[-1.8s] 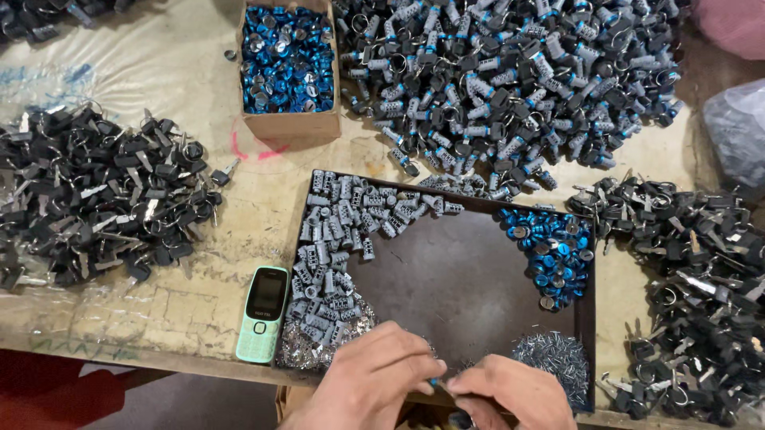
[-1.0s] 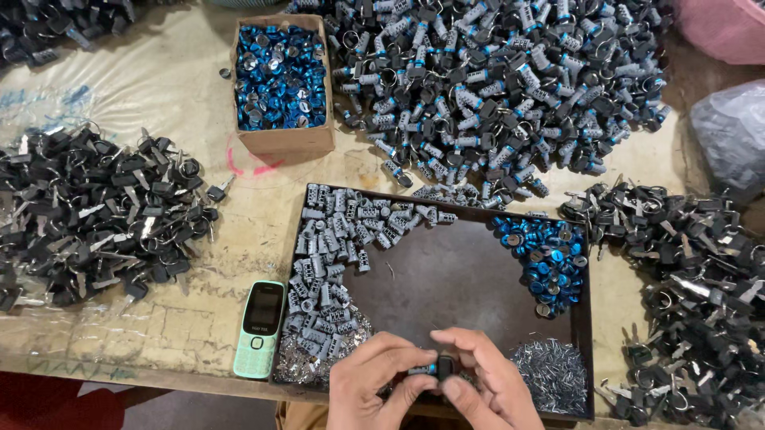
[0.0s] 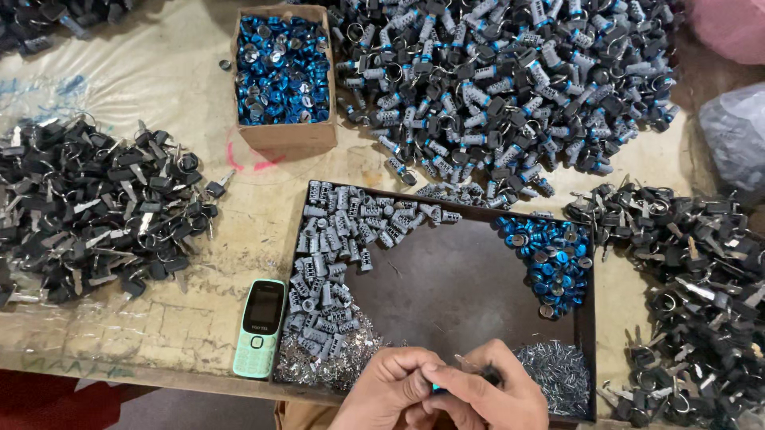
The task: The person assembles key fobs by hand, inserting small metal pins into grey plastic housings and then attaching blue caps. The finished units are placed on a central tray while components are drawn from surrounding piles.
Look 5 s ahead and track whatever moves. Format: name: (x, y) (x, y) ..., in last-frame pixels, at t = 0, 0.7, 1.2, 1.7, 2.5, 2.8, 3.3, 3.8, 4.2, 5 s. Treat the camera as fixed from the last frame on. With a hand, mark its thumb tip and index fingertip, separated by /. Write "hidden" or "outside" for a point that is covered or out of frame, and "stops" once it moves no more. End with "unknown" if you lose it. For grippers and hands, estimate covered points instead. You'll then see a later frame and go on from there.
black-headed keys on a ring: (484, 375) (477, 390) (458, 389) hidden hidden hidden hidden hidden hidden hidden
small silver metal plate: hidden hidden hidden hidden (402, 382) (414, 397) (418, 378) (429, 383) (453, 389) (449, 377)
left hand: (430, 368)/(445, 376) (420, 377)/(428, 371) (446, 400)/(447, 374) (401, 363)/(388, 343) (399, 391)/(397, 383) (410, 397)/(404, 394) (411, 376)/(403, 377) (423, 384)/(415, 384) (451, 389)/(445, 390) (445, 383)/(439, 386)
right hand: (437, 395)/(435, 366) (460, 391)/(463, 341) (450, 390)/(437, 328) (512, 293)/(543, 215) (410, 389)/(411, 385) (423, 410)/(426, 391) (491, 366)/(491, 355) (495, 360)/(499, 353) (459, 396)/(465, 390) (470, 386)/(471, 371)

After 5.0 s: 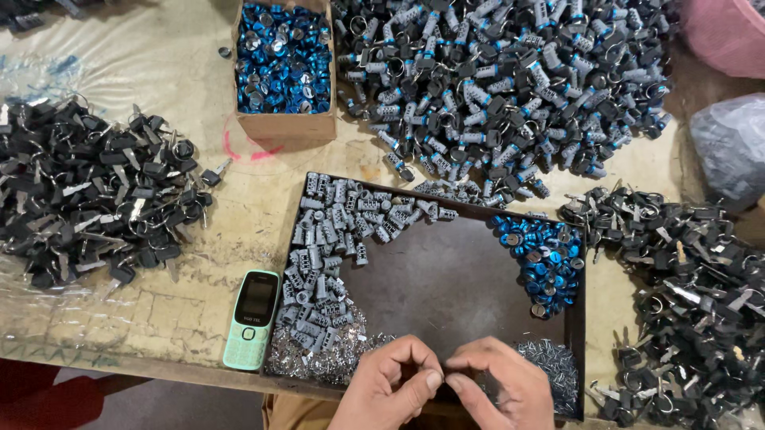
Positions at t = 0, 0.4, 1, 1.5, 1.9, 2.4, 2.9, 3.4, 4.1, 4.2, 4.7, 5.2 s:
grey plastic housing: hidden hidden hidden hidden hidden hidden hidden hidden hidden (407, 274) (437, 382) (434, 391)
small silver metal plate: (441, 371) (442, 372) (444, 374) (446, 375) (449, 376) (471, 383) (499, 393) hidden hidden hidden (425, 380) hidden
small metal pin: hidden hidden hidden (451, 381) (454, 379) (474, 385) (501, 394) hidden hidden hidden hidden hidden
left hand: (437, 376)/(432, 380) (433, 371)/(426, 373) (436, 377)/(428, 379) (438, 371)/(435, 377) (441, 372)/(439, 377) (463, 379)/(458, 383) (494, 390)/(487, 391) (507, 371)/(500, 377) (394, 361)/(388, 366) (391, 361)/(386, 366) (420, 380)/(413, 384) (429, 388)/(411, 388)
right hand: (462, 381)/(463, 366) (536, 381)/(536, 372) (562, 361)/(558, 357) (449, 377)/(459, 378) (456, 378)/(463, 376) (476, 386)/(484, 381) (498, 399)/(507, 392) (551, 382)/(563, 369) (381, 264)/(380, 256) (415, 301)/(414, 289) (445, 388)/(439, 365) (440, 390)/(440, 376)

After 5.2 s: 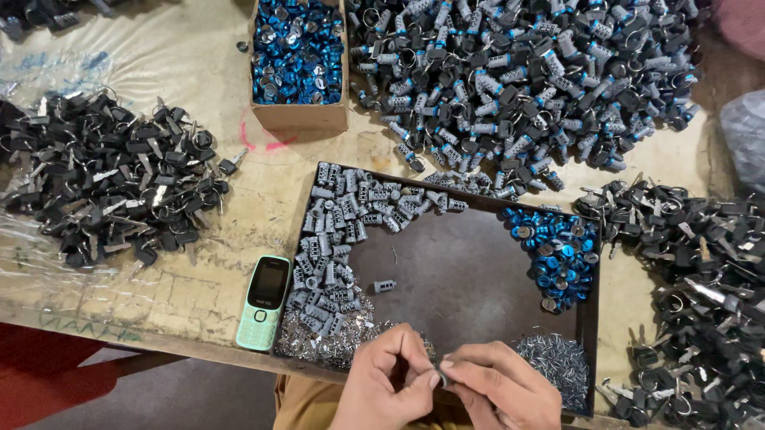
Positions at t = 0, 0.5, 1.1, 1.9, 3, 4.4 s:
grey plastic housing: (442, 376) (445, 367) (443, 370) (440, 373) (432, 374) (464, 308)
shiny blue cap: hidden hidden (537, 288) (450, 372) (436, 372) (469, 299)
black-headed keys on a ring: hidden hidden hidden hidden (690, 363) (490, 285)
left hand: (437, 374)/(419, 373) (439, 373)/(437, 365) (430, 375)/(423, 364) (443, 383)/(430, 371) (434, 374)/(440, 361) (412, 320)/(424, 293)
right hand: (448, 376)/(448, 361) (437, 384)/(455, 367) (541, 294)/(546, 290) (457, 383)/(448, 361) (694, 378)/(713, 367) (502, 295)/(504, 256)

